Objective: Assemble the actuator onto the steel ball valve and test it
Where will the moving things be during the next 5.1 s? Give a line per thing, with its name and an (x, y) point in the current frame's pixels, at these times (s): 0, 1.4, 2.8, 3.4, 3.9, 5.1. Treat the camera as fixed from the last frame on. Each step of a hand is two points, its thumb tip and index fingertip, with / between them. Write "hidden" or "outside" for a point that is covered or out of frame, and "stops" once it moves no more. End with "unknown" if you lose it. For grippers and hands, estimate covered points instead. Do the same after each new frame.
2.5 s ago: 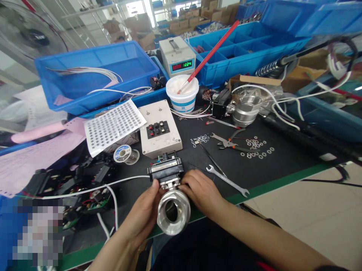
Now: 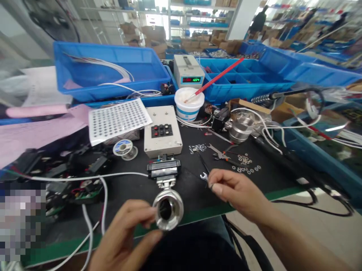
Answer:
silver open-end wrench: (206, 178) (206, 178) (206, 178) (209, 187) (213, 174) (190, 182)
left hand: (161, 233)/(160, 212) (155, 192)/(157, 192) (146, 223)/(142, 193) (156, 215)/(149, 192) (156, 220)/(150, 194) (168, 244)/(167, 221)
right hand: (215, 184)/(215, 186) (178, 189)/(173, 191) (179, 190)/(176, 193) (213, 192)/(211, 187) (216, 176)/(217, 179) (194, 188)/(188, 186)

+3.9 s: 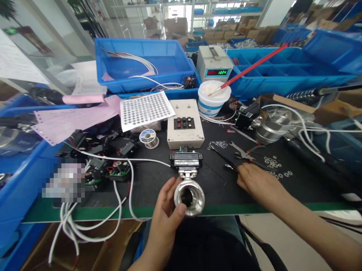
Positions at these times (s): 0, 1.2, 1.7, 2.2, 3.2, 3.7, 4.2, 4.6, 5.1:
steel ball valve with black actuator: (188, 181) (189, 178) (182, 176) (182, 176) (182, 175) (181, 173) (184, 174) (183, 170) (181, 171)
silver open-end wrench: (238, 172) (217, 174) hidden hidden (191, 172) (194, 172) (192, 171) (189, 166) (191, 168)
left hand: (184, 203)/(174, 180) (198, 226)/(199, 205) (220, 221)/(218, 215) (219, 218)/(219, 209) (218, 220)/(212, 218) (220, 219)/(209, 216) (219, 215)/(213, 214) (214, 201)/(207, 202) (214, 204)/(204, 206)
right hand: (241, 174)/(241, 177) (218, 182)/(210, 179) (207, 180)/(205, 183) unknown

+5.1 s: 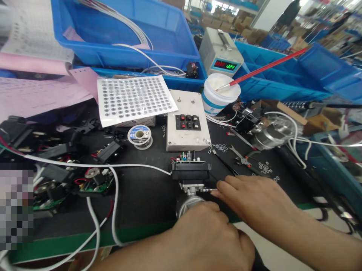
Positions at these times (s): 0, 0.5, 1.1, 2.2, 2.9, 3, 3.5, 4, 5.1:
steel ball valve with black actuator: (191, 189) (191, 188) (193, 186) (202, 198) (201, 218) (197, 214) (180, 218) (173, 210) (179, 216)
silver open-end wrench: (211, 190) (209, 186) (210, 187) hidden (213, 206) (208, 200) (200, 203) (184, 198) (201, 201)
left hand: (241, 241)/(230, 245) (234, 227)/(225, 233) (240, 231)/(232, 236) (260, 257)/(252, 238) (208, 254)/(225, 261) (199, 255)/(215, 263) (173, 258)/(184, 265) (150, 251)/(158, 258) (169, 259)/(179, 266)
right hand: (221, 192)/(227, 199) (210, 186)/(218, 189) (214, 187)/(218, 189) (258, 221)/(276, 244) (231, 206)/(228, 211) (218, 203)/(217, 205) (205, 206)/(211, 205) (191, 204)/(190, 201) (207, 205)/(214, 205)

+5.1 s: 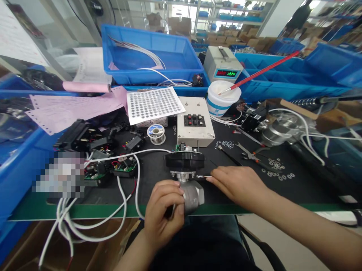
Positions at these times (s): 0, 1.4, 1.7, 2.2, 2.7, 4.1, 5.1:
steel ball valve with black actuator: (186, 178) (190, 175) (199, 179) (213, 182) (211, 180) (191, 184) (194, 179)
silver open-end wrench: (204, 178) (208, 177) (217, 185) (228, 186) (225, 184) (203, 184) (209, 183)
left hand: (178, 204)/(185, 203) (193, 200)/(202, 201) (208, 210)/(219, 213) (231, 214)/(242, 215) (228, 218)/(237, 213) (205, 227)/(219, 214) (225, 218)/(222, 217)
right hand: (208, 178)/(216, 182) (210, 177)/(220, 181) (224, 184)/(232, 190) (244, 191)/(245, 195) (232, 189)/(240, 193) (217, 188)/(219, 192) (220, 183)/(222, 189)

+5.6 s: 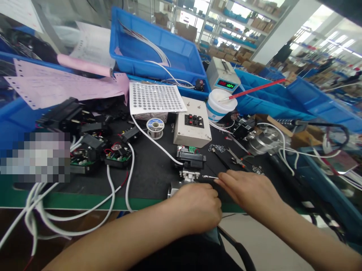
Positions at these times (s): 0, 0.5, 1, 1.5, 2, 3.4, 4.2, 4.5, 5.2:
steel ball valve with black actuator: (189, 174) (190, 173) (191, 173) (198, 182) (195, 170) (187, 175) stops
silver open-end wrench: (212, 178) (199, 176) (205, 174) (213, 170) (216, 170) (206, 177) (205, 177) (202, 176) (201, 176)
right hand: (218, 179)/(223, 183) (220, 179)/(215, 187) (221, 175)/(218, 183) (218, 174)/(216, 179) (221, 177)/(216, 182) (224, 180)/(220, 185) (210, 178)/(213, 181) (204, 176)/(211, 181) (211, 176)/(214, 183)

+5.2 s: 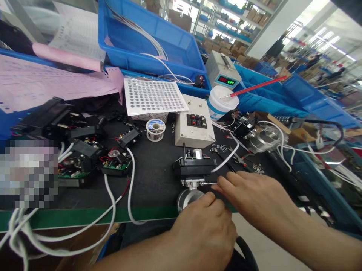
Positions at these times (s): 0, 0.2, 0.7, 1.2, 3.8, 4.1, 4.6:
steel ball valve with black actuator: (193, 183) (193, 180) (197, 183) (197, 183) (196, 185) (198, 177) (200, 176)
silver open-end wrench: (212, 184) (211, 180) (213, 185) (215, 186) hidden (221, 178) (217, 179)
left hand: (236, 233)/(229, 230) (236, 228)/(226, 224) (240, 238)/(232, 236) (241, 235)/(238, 232) (240, 230)/(235, 232) (239, 226)/(235, 229) (241, 221)/(236, 222)
right hand: (223, 183)/(227, 192) (216, 181)/(228, 189) (222, 187)/(224, 191) (232, 190)/(231, 194) unknown

